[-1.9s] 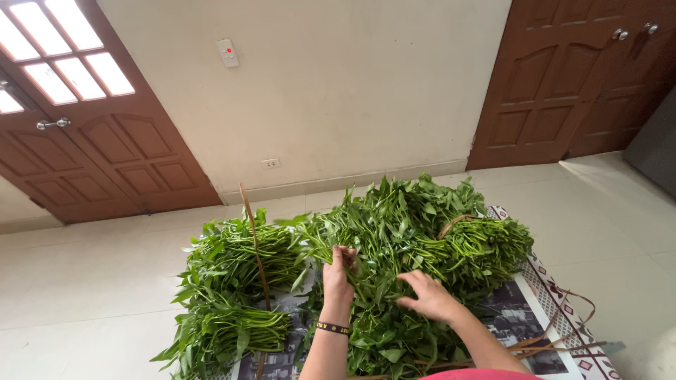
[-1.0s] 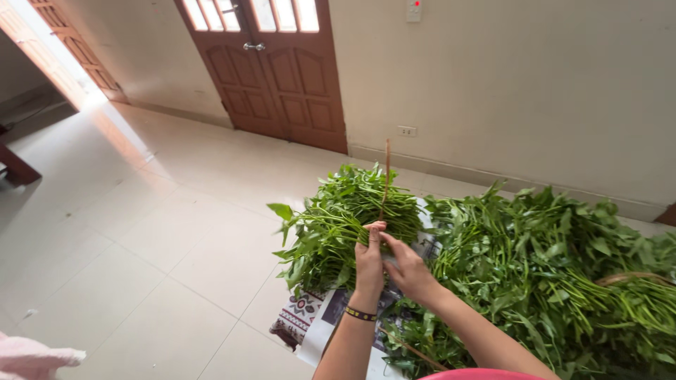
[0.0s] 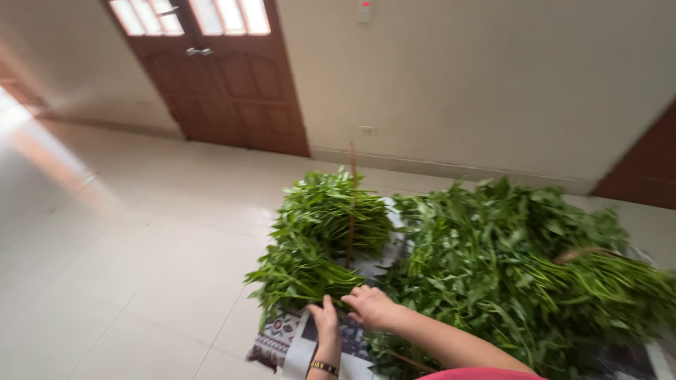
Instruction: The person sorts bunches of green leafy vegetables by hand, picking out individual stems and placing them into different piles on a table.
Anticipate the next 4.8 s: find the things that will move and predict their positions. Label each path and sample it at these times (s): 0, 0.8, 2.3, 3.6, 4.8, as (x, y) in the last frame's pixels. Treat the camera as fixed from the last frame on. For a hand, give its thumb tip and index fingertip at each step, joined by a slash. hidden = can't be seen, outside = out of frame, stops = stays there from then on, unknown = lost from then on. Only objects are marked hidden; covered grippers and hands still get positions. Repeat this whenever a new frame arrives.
handful of green leafy stems: hidden hidden (520, 285) (522, 276) (489, 260)
left hand: (325, 292)/(317, 291) (434, 265)/(426, 260) (511, 302)/(514, 303) (517, 269)/(521, 269) (496, 269)/(500, 273)
right hand: (353, 317)/(345, 299) (479, 338)/(476, 325) (532, 302)/(527, 303) (544, 318)/(547, 298) (530, 312)/(528, 309)

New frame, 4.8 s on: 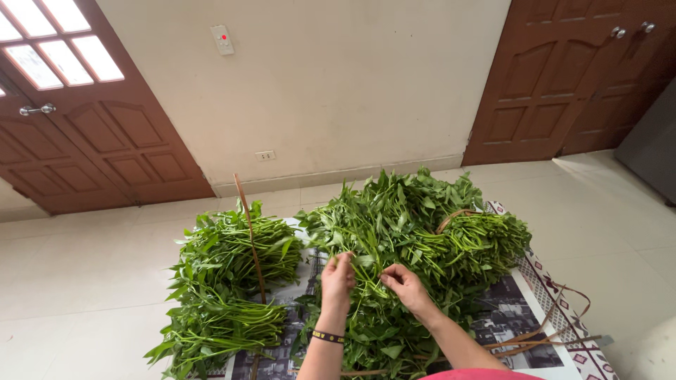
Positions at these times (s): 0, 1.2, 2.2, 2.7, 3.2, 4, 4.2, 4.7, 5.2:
handful of green leafy stems: (340, 249) (335, 246) (341, 249) (336, 251) (351, 250) (349, 244) (340, 239) (328, 239) (322, 248)
left hand: (347, 255)/(351, 256) (349, 249)/(350, 254) (360, 255)/(362, 258) (347, 257)/(349, 260) (370, 259)/(366, 257) (364, 252)/(365, 253) (353, 246)/(352, 245) (342, 250)/(346, 242) (331, 255)/(334, 252)
right hand: (383, 277)/(382, 276) (388, 294)/(394, 292) (418, 259)/(413, 263) (381, 288)/(387, 287) (376, 282)/(380, 279) (385, 272)/(386, 272) (380, 291)/(377, 290) (406, 254)/(407, 251) (376, 273)/(379, 275)

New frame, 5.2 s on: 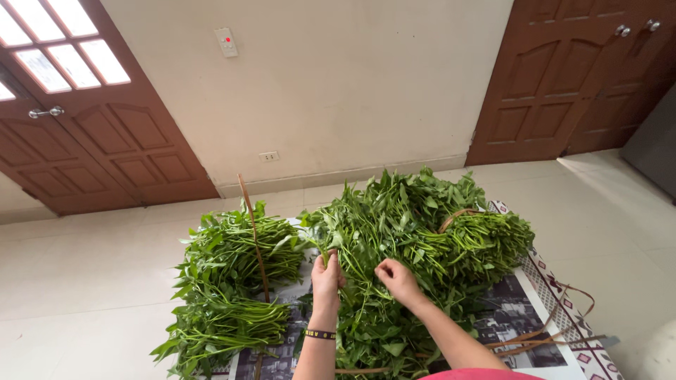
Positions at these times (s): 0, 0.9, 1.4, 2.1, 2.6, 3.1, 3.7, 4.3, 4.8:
handful of green leafy stems: (323, 247) (316, 248) (338, 247) (358, 250) (327, 240) (330, 241) (329, 243) (314, 241) (334, 240)
left hand: (333, 254)/(336, 251) (322, 252)/(328, 250) (349, 256)/(355, 255) (370, 258)/(370, 260) (335, 242)/(336, 247) (337, 244)/(338, 246) (339, 249)/(343, 250) (328, 249)/(328, 252) (348, 246)/(350, 249)
right hand: (377, 272)/(380, 274) (373, 289)/(377, 285) (373, 290)/(376, 286) (375, 252)/(377, 253) (388, 296)/(389, 292) (383, 278)/(378, 285) (392, 248)/(395, 248) (368, 262)/(366, 263) (366, 283)/(368, 287)

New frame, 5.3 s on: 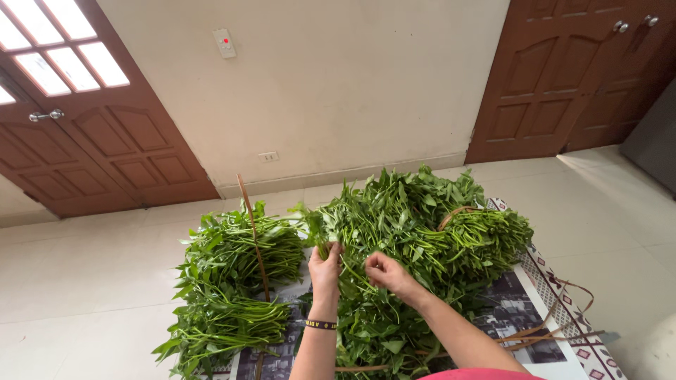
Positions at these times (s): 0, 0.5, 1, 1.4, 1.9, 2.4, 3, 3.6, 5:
handful of green leafy stems: (321, 240) (334, 242) (337, 241) (344, 245) (307, 256) (339, 247) (339, 243) (332, 239) (307, 245)
left hand: (335, 243)/(336, 244) (348, 248)/(347, 247) (350, 252)/(353, 251) (354, 254)/(356, 256) (318, 258)/(314, 258) (352, 253)/(349, 255) (349, 245)/(352, 252) (340, 243)/(341, 247) (305, 251)/(316, 251)
right hand: (365, 269)/(367, 270) (361, 268)/(359, 249) (365, 257)/(361, 245) (365, 251)/(365, 247) (361, 282)/(365, 275) (368, 288)/(369, 279) (374, 273)/(369, 271) (387, 291)/(381, 288) (363, 309)/(359, 300)

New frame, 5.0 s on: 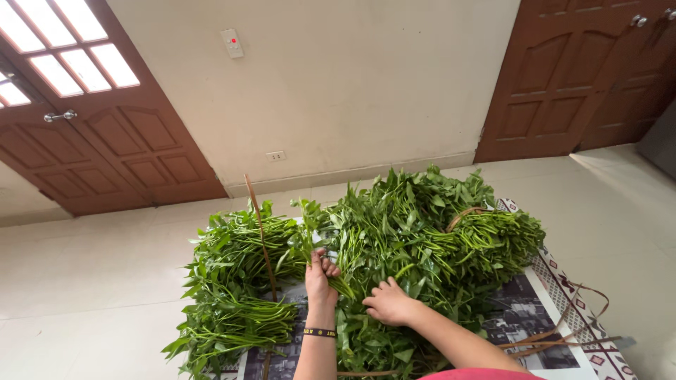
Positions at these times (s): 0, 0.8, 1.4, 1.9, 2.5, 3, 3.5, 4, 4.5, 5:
handful of green leafy stems: (313, 247) (317, 245) (355, 242) (337, 244) (320, 245) (309, 249) (299, 255) (333, 245) (323, 245) (318, 244)
left hand: (311, 253)/(322, 253) (330, 255)/(331, 254) (370, 259)/(368, 257) (350, 253)/(348, 254) (328, 248)/(331, 251) (316, 248)/(317, 252) (308, 254)/(312, 255) (344, 253)/(347, 251) (334, 248)/(335, 251) (326, 250)/(330, 249)
right hand: (369, 312)/(366, 302) (362, 253)/(357, 247) (373, 254)/(369, 243) (369, 274)/(367, 261) (379, 305)/(381, 301) (363, 264)/(362, 263) (339, 276)/(343, 262) (358, 262)/(361, 257) (368, 277)/(371, 276) (382, 286)/(383, 288)

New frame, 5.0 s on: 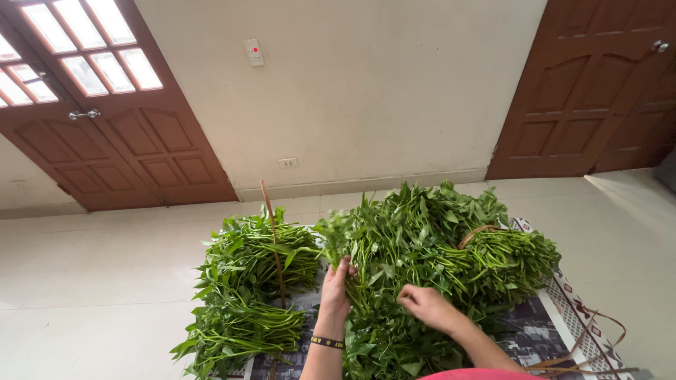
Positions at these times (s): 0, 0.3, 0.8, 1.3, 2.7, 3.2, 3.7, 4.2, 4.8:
handful of green leafy stems: (336, 253) (335, 258) (329, 259) (375, 265) (370, 267) (355, 266) (370, 270) stops
left hand: (344, 260)/(348, 259) (342, 261)/(345, 262) (339, 264)/(340, 269) (385, 264)/(385, 269) (382, 268)/(385, 271) (360, 259)/(364, 264) (377, 266)/(378, 268) stops
right hand: (399, 300)/(400, 303) (389, 275)/(389, 275) (383, 265)/(383, 270) (407, 315)/(409, 309) (389, 297)/(384, 295) (407, 313)/(415, 327) (409, 305)/(409, 297) (402, 304)/(404, 302) (425, 278)/(416, 276)

